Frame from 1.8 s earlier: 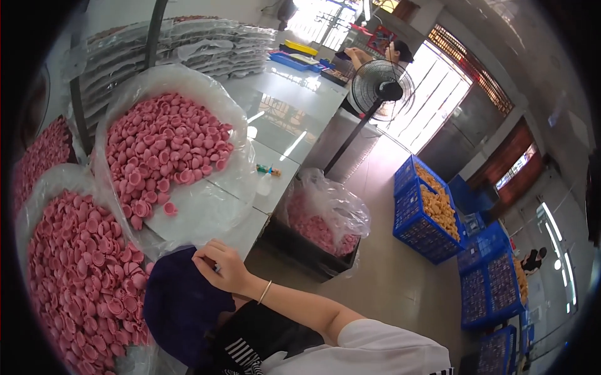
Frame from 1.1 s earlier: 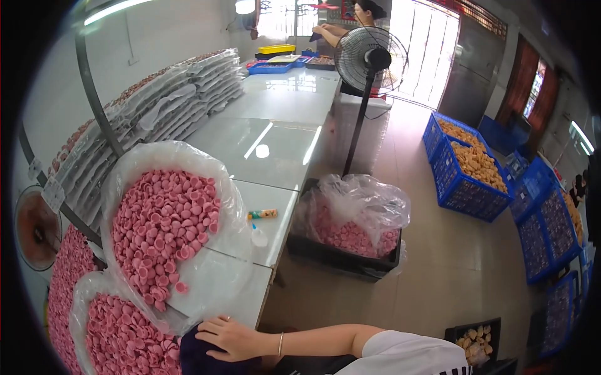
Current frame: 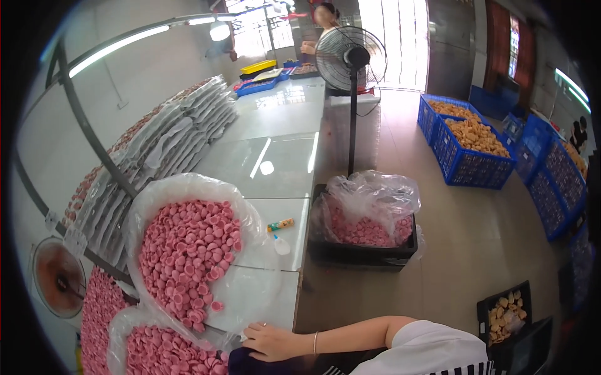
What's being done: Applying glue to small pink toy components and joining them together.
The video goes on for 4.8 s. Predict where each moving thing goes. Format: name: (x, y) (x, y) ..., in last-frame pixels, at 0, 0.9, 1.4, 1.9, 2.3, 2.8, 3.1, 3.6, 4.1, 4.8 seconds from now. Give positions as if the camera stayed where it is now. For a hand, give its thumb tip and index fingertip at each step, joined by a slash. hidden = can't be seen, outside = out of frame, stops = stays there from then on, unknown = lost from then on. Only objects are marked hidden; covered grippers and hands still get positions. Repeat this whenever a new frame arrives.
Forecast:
purple cloth: (252, 364) (261, 372) outside (249, 374) outside outside outside outside outside (244, 366)
right hand: (254, 354)/(248, 345) (241, 330)/(235, 320) (244, 336)/(232, 324) (239, 315)/(233, 307) (231, 314)/(227, 310) (251, 327)/(244, 325) (243, 324)/(239, 323) (235, 318)/(233, 315) outside/(239, 371) outside

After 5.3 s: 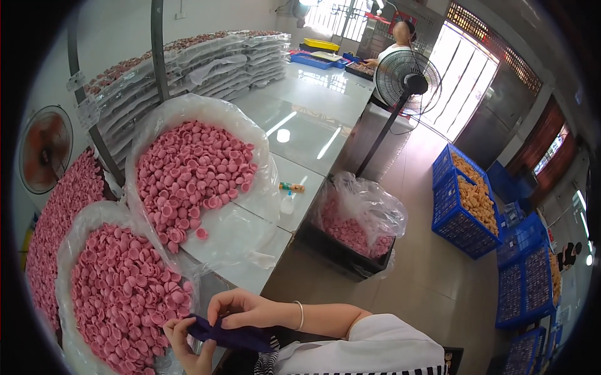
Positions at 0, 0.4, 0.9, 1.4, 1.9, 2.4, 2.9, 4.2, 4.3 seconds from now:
purple cloth: (227, 336) (219, 327) (226, 329) (231, 328) (227, 329) (215, 313) (214, 312) (211, 314) (221, 319)
left hand: (212, 338)/(192, 323) (217, 338)/(202, 336) (211, 359)/(196, 352) (220, 362)/(205, 344) (220, 359)/(203, 352) (223, 348)/(220, 342) (221, 345)/(216, 334) (193, 322)/(211, 329) (202, 317)/(219, 325)
right hand: (224, 326)/(213, 321) (218, 305)/(207, 296) (231, 313)/(224, 307) (233, 310)/(226, 303) (233, 307)/(226, 300) (255, 296)/(246, 294) (240, 294)/(231, 289) (219, 282)/(230, 299) (226, 278)/(238, 292)

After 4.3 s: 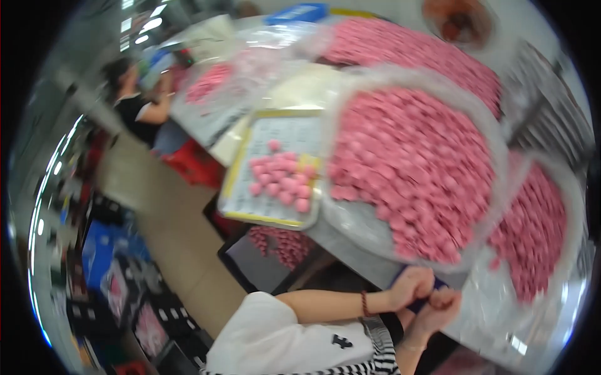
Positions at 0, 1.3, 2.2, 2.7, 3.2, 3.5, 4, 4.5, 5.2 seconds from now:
purple cloth: (421, 289) (403, 275) (439, 293) (420, 290) stops
glue bottle with blue tip: (503, 336) (503, 336) (503, 336) (503, 336) (503, 336) (503, 336) (503, 336) (503, 336) (491, 334)
left hand: (425, 270)/(415, 288) (437, 261)/(417, 287) (410, 294)/(415, 292) (390, 309)/(423, 280) (404, 309)/(407, 303) (402, 327)/(429, 290) (415, 325)/(448, 306) (402, 300)/(412, 295) (415, 223)/(421, 211)
right hand: (461, 295)/(445, 306) (472, 291)/(457, 306) (448, 317)/(456, 302) (399, 310)/(434, 290) (422, 310)/(425, 313) (413, 280)/(444, 263) (481, 339)/(486, 312) (497, 348)/(504, 353) (489, 333)/(497, 336)

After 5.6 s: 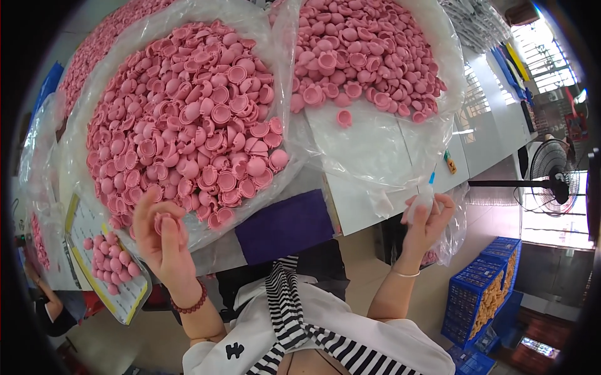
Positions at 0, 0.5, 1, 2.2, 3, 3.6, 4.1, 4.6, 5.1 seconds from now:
glue bottle with blue tip: (423, 202) (352, 267) (331, 296) (329, 289) (339, 289) (442, 166) (419, 172) stops
pink plastic half shell: (165, 223) (280, 266) (279, 262) (276, 266) (267, 256) (281, 221) (285, 225) (282, 226) (301, 230)
pink plastic half shell: (345, 118) (345, 118) (345, 118) (345, 118) (345, 118) (345, 118) (346, 116) (317, 227) (325, 231)
left hand: (169, 217)/(166, 207) (273, 283)/(273, 246) (277, 283)/(264, 248) (280, 284)/(266, 254) (264, 276)/(253, 238) (274, 234)/(273, 203) (276, 237)/(275, 206) (274, 240)/(275, 209) (300, 245)/(295, 216)
right hand: (421, 204)/(432, 195) (362, 294)/(355, 241) (340, 338)/(322, 273) (351, 331)/(319, 261) (345, 316)/(337, 265) (446, 166)/(462, 164) (341, 123)/(344, 109) (312, 232)/(319, 211) (326, 237)/(321, 213)

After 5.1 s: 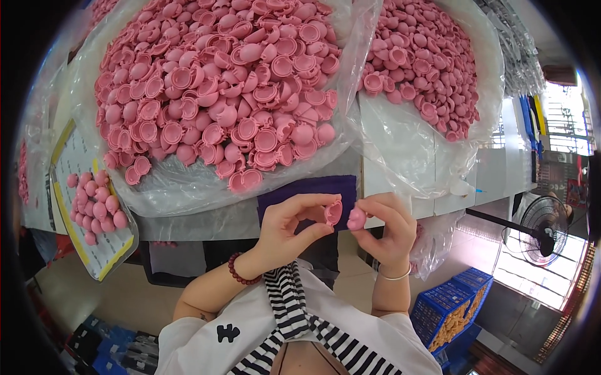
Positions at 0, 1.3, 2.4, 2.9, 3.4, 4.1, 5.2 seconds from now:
pink plastic half shell: (333, 213) (304, 217) (96, 195) hidden hidden hidden hidden
pink plastic half shell: (356, 219) (306, 218) (100, 192) hidden hidden hidden hidden
left hand: (328, 228)/(331, 197) (324, 235)/(330, 204) (97, 200)/(86, 186) (310, 280)/(330, 251) (321, 273)/(324, 247) (312, 274)/(314, 258) (325, 276)/(332, 257)
right hand: (353, 226)/(361, 201) (470, 313)/(470, 310) (460, 188)/(471, 192) (341, 199)/(344, 187) (321, 232)/(320, 224) (354, 199)/(352, 193) (306, 281)/(328, 259)

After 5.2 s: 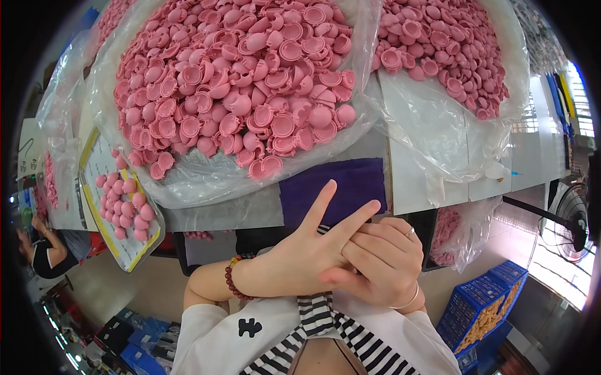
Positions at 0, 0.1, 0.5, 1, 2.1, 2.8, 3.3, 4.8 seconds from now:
left hand: (349, 266)/(357, 245) (351, 263)/(359, 242) (354, 281)/(361, 265) (344, 326)/(345, 308) (345, 330)/(337, 309) (337, 340)/(341, 316) (333, 337)/(340, 311) (259, 193)/(260, 184)
right hand: (325, 271)/(350, 247) (325, 273)/(350, 248) (343, 305)/(351, 270) (399, 289)/(408, 273) (367, 281)/(398, 278) (352, 258)/(393, 262) (357, 250)/(395, 255) (335, 233)/(327, 204)

